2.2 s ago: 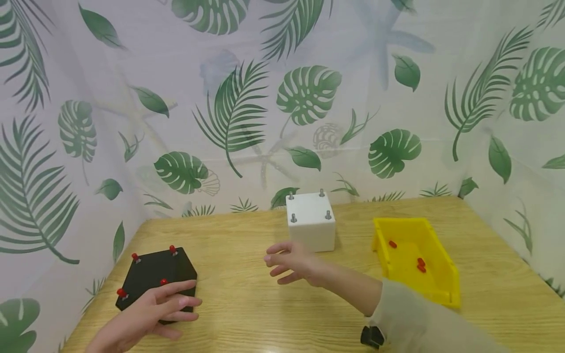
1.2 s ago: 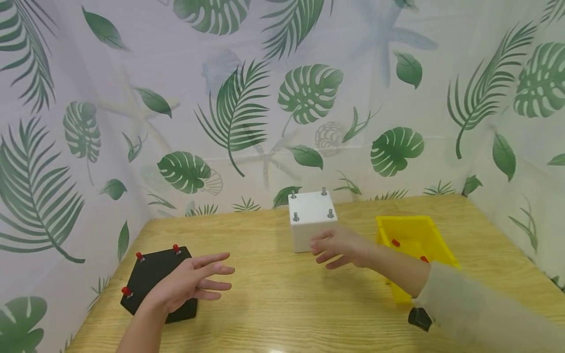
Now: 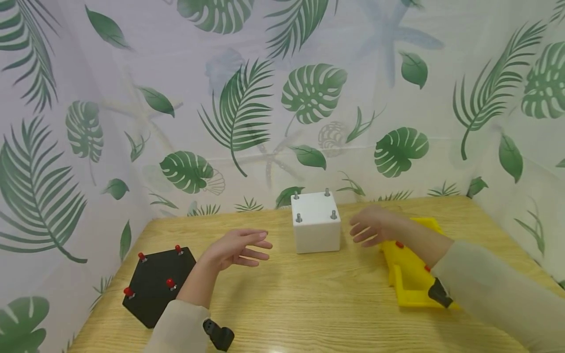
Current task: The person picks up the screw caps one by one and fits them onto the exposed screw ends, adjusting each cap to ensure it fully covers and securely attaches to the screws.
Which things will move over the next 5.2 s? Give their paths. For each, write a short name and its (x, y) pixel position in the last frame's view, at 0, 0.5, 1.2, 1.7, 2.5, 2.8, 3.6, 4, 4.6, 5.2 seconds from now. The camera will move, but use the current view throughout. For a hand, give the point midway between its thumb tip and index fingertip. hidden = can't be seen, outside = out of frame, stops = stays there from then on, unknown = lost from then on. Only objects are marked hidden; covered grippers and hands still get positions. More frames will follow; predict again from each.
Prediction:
white box with four screws: (316, 222) (316, 222) (316, 222) (316, 222) (316, 224) (316, 226) (316, 236) (318, 242) (319, 251) (320, 262)
left hand: (276, 230) (289, 219) (296, 203) (303, 203) (302, 205) (302, 208) (302, 215) (304, 221) (304, 229) (303, 238)
right hand: (353, 220) (349, 207) (337, 199) (335, 203) (334, 204) (335, 206) (336, 213) (338, 219) (339, 226) (341, 235)

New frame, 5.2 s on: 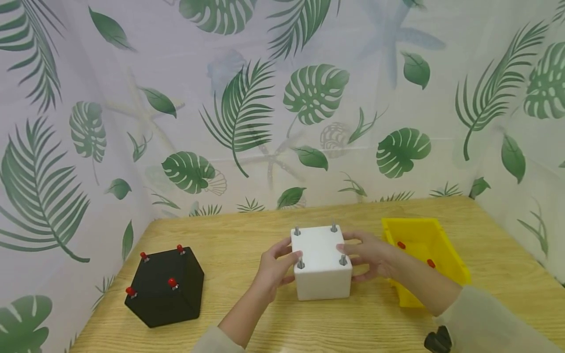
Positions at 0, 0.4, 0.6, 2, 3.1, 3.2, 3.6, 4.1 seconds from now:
white box with four screws: (321, 263) (322, 272) (323, 275) (325, 291) stops
left hand: (304, 239) (305, 247) (304, 251) (305, 268) (309, 297) (309, 298) (311, 299) (317, 296)
right hand: (343, 235) (344, 244) (344, 247) (350, 262) (369, 259) (371, 260) (384, 264) (402, 259)

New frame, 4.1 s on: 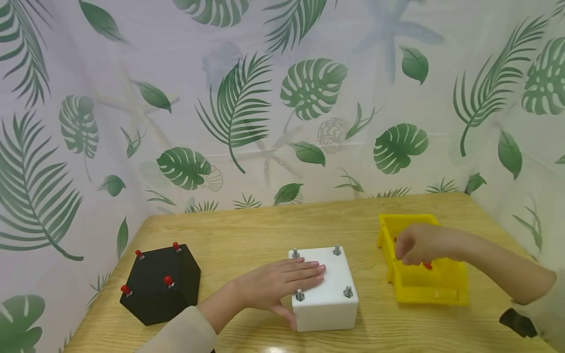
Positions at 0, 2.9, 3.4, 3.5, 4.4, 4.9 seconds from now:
right hand: (399, 255) (398, 242) (395, 245) (394, 245) (392, 239) (392, 235)

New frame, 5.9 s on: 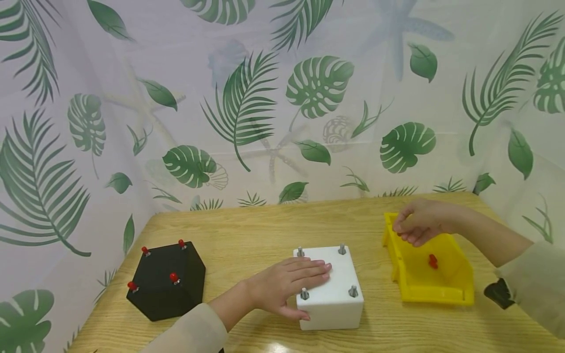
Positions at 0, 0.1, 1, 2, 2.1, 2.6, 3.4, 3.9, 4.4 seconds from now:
red screw cap: (399, 233) (396, 233) (370, 232) (330, 229) (326, 231) (309, 236) (300, 247) stops
right hand: (394, 228) (392, 228) (368, 225) (333, 224) (330, 225) (315, 230) (306, 240) (306, 245) (307, 240)

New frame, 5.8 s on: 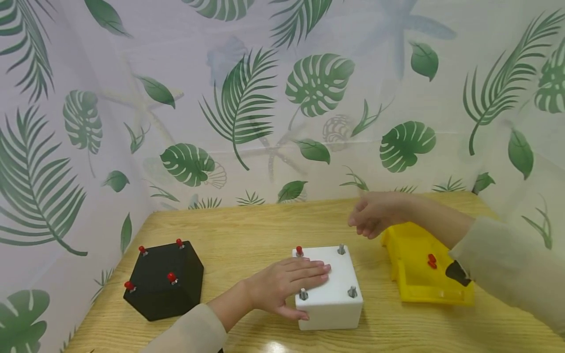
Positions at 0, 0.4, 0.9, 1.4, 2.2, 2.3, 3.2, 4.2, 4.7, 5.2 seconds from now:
right hand: (353, 223) (367, 223) (379, 223) (389, 222) (398, 229) (397, 230) (393, 235) (407, 254) (413, 256) (405, 256)

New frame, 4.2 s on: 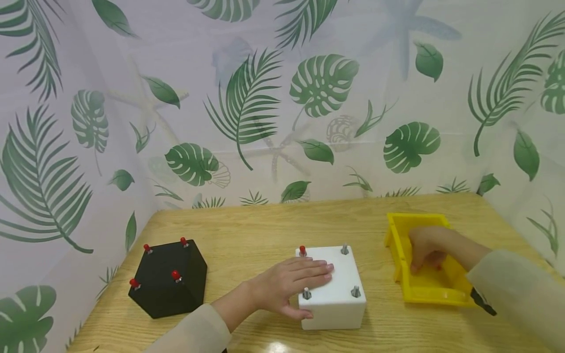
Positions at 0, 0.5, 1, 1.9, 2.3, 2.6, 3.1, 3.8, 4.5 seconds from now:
red screw cap: hidden hidden hidden (412, 260) (414, 256) (418, 254) (420, 255) (404, 269) (394, 280)
right hand: (411, 255) (417, 256) (409, 257) (406, 252) (407, 247) (412, 246) (415, 247) (402, 259) (392, 271)

